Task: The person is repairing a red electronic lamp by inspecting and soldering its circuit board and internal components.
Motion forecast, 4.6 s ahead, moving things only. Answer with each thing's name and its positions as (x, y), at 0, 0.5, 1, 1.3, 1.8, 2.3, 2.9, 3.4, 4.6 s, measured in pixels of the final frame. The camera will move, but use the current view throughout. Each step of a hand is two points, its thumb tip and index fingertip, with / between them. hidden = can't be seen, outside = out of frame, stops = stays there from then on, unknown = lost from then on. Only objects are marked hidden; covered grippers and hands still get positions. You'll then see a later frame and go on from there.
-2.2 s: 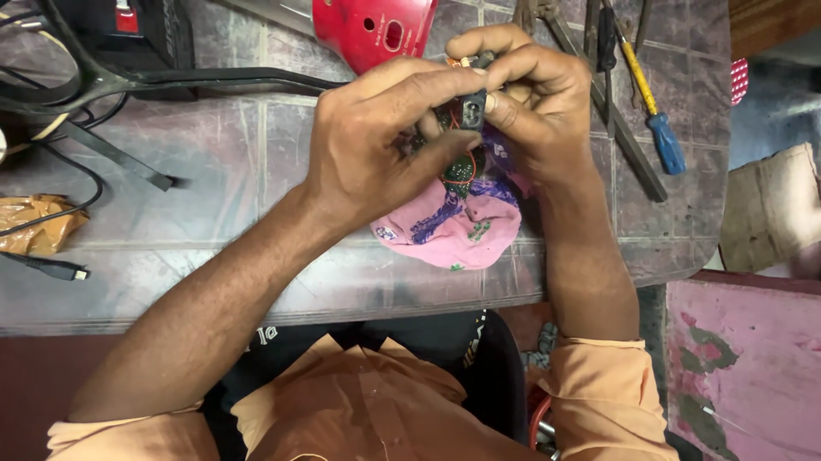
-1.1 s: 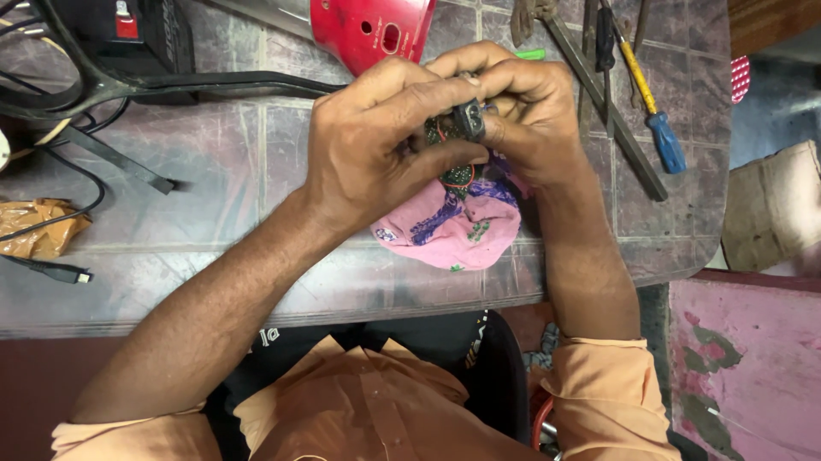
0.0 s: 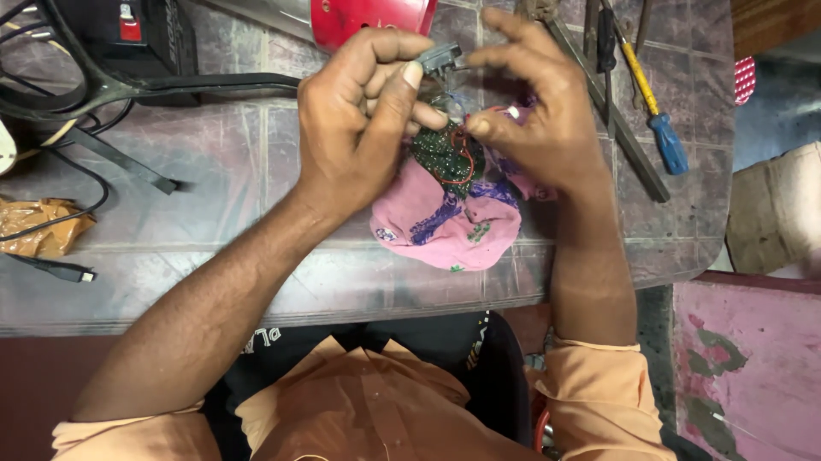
left hand: (411, 71)/(424, 48) (447, 98)/(435, 84) (456, 108)/(451, 72) (455, 103)/(452, 70) (440, 99)/(454, 67) (435, 89)/(452, 61) (440, 95)/(458, 82) (442, 99)/(461, 90) (442, 107)/(450, 70)
right hand: (475, 133)/(472, 56) (468, 94)/(482, 80) (472, 91)/(482, 86) (479, 94)/(489, 95) (507, 68)/(499, 88) (470, 115)/(485, 83) (471, 99)/(479, 103) (477, 105)/(480, 105) (496, 85)/(503, 85)

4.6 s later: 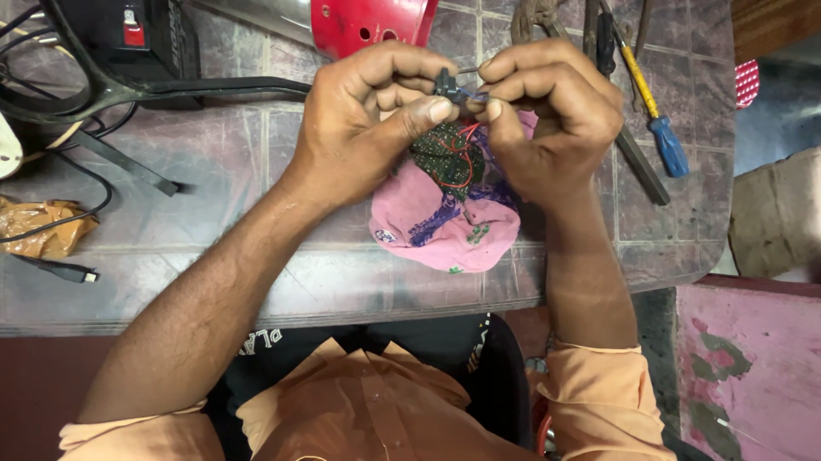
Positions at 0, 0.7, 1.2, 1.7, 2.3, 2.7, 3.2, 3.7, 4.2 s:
green circuit board with wires and black socket: (448, 155) (454, 143) (463, 157) (468, 156) (498, 104) (556, 48) (549, 51) (566, 31) (566, 31)
pink floral cloth: (448, 219) (448, 219) (448, 219) (448, 219) (448, 219) (448, 219) (488, 176) (501, 123) (498, 106)
red lantern with clear globe and black handle: (361, 23) (361, 23) (361, 23) (361, 23) (361, 23) (361, 23) (361, 23) (361, 23) (381, 36)
left hand: (440, 109)/(448, 71) (468, 149)/(450, 98) (451, 112)/(437, 105) (425, 124)/(431, 102) (457, 131)/(406, 21) (482, 211)/(499, 135) (445, 205)/(461, 192) (481, 166)/(457, 78) (344, 65)/outside
right hand: (494, 87)/(501, 86) (458, 117)/(468, 105) (458, 107)/(468, 97) (469, 99)/(480, 96) (553, 58)/(558, 54) (633, 4)/(638, 13) (589, 21)/outside (458, 142)/(465, 56) (459, 93)/(474, 54)

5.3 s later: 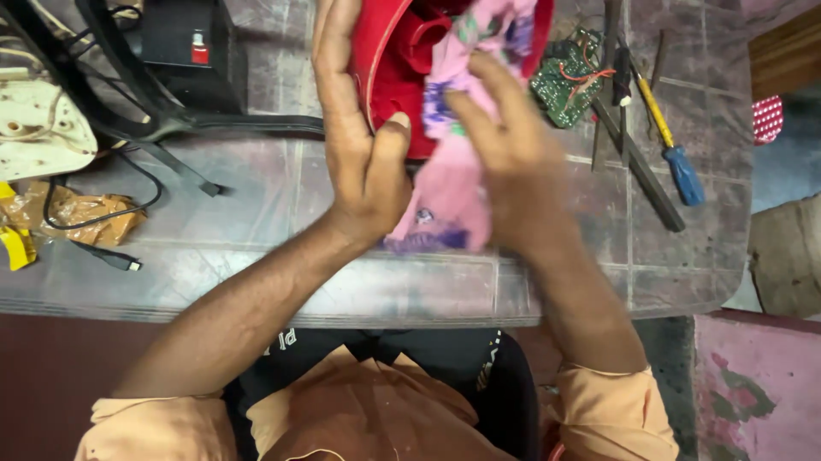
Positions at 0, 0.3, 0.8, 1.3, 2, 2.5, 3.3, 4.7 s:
pink floral cloth: (455, 141) (449, 138) (576, 152) (611, 170) (567, 179) (568, 179) (564, 173) (403, 116)
red lantern with clear globe and black handle: (430, 58) (446, 50) (462, 57) (451, 55) (450, 56) (453, 57) (437, 47) (408, 27)
left hand: (399, 123)/(350, 29) (392, 118)/(352, 16) (396, 129)/(359, 8) (382, 122)/(351, 7) (376, 118)/(348, 7) (378, 120)/(353, 7) (373, 107)/(340, 2) (410, 68)/(389, 1)
right hand: (471, 140)/(453, 88) (430, 185)/(436, 150) (527, 188)/(529, 170) (545, 173)/(555, 159) (620, 155)/(649, 143) (617, 154)/(655, 139) (570, 167)/(578, 133) (427, 50)/outside

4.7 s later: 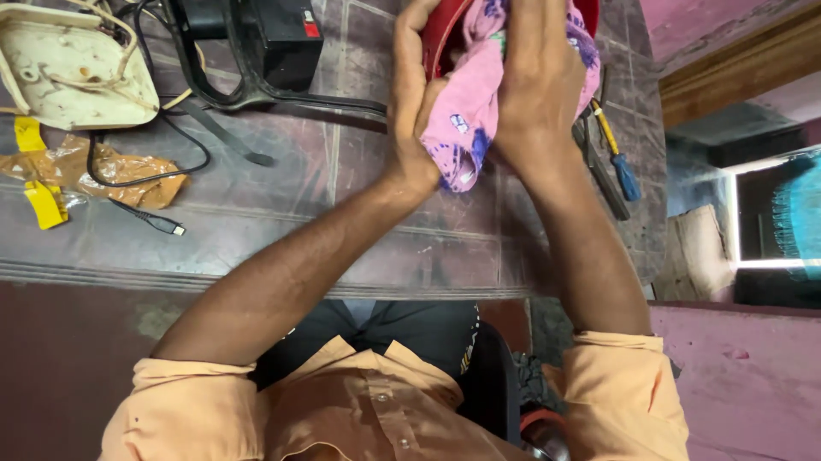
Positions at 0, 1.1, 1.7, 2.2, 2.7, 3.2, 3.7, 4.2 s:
pink floral cloth: (477, 96) (531, 130) (476, 141) (560, 132) (482, 138) (522, 141) (503, 173) (471, 217)
red lantern with clear globe and black handle: (468, 28) (494, 45) (489, 42) (501, 57) (507, 46) (504, 52) (471, 36) (473, 36)
left hand: (458, 65)/(440, 7) (435, 51)/(429, 10) (422, 44)/(419, 10) (446, 58)/(434, 13) (463, 74)/(453, 22) (472, 73)/(461, 25) (404, 12)/outside (407, 14)/outside
right hand: (473, 51)/outside (560, 117)/(592, 131) (455, 155)/(472, 124) (565, 104)/(600, 101) (467, 119)/(490, 72) (488, 122)/(504, 102) (499, 169)/(537, 127) (512, 259)/(479, 164)

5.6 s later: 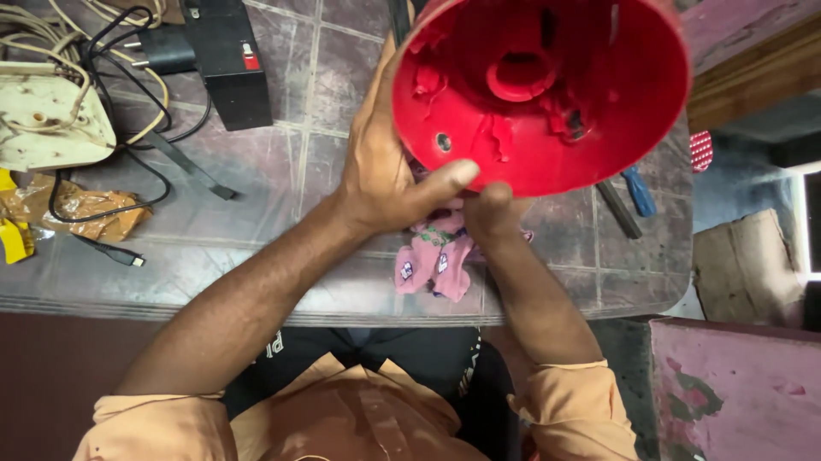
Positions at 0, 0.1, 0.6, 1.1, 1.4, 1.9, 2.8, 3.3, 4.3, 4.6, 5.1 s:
red lantern with clear globe and black handle: (532, 79) (526, 79) (520, 92) (529, 91) (522, 90) (486, 111) (474, 120) (466, 105) (499, 69) (496, 67) (482, 58)
left hand: (478, 179)/(422, 34) (463, 160)/(419, 45) (429, 143)/(422, 15) (436, 162)/(428, 20) (436, 156)/(435, 18) (428, 158)/(437, 26) (445, 161)/(444, 30) (428, 130)/outside (443, 127)/(427, 9) (429, 121)/(424, 15) (420, 145)/(428, 14)
right hand: (501, 196)/(491, 121) (476, 169)/(476, 126) (467, 119)/(481, 66) (469, 149)/(475, 110) (482, 169)/(487, 132) (512, 148)/(518, 110) (535, 130)/(540, 89) (528, 150)/(528, 112) (524, 97)/(513, 50) (577, 91)/(531, 50) (436, 136)/(581, 37)

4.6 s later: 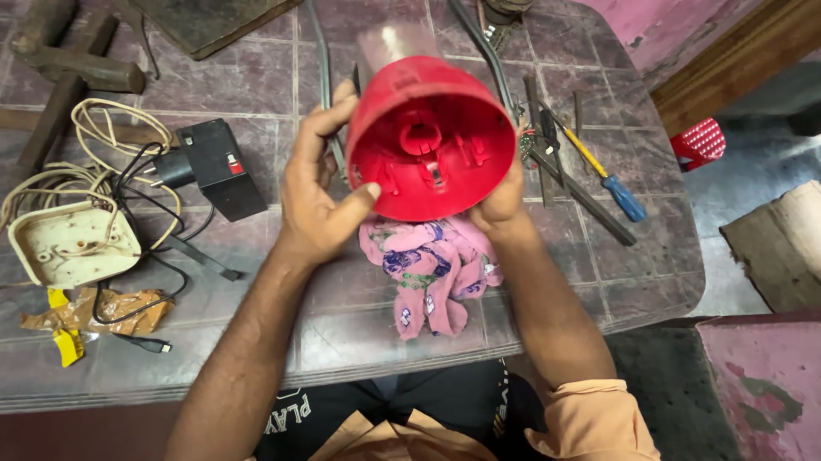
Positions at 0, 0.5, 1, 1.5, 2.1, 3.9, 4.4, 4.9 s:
red lantern with clear globe and black handle: (423, 128) (408, 124) (388, 126) (363, 83) (360, 94) (367, 118) (334, 122) (324, 95)
left hand: (367, 183)/(341, 107) (380, 203)/(355, 103) (370, 152)/(336, 100) (343, 141)/(319, 121) (316, 131)/(270, 93) unknown
right hand: (507, 129)/(464, 105) (390, 193)/(480, 89) (387, 189)/(439, 90) (390, 188)/(396, 132) (373, 201)/(387, 118) (432, 121)/(425, 101) (358, 185)/(403, 89) (357, 220)/(361, 135)

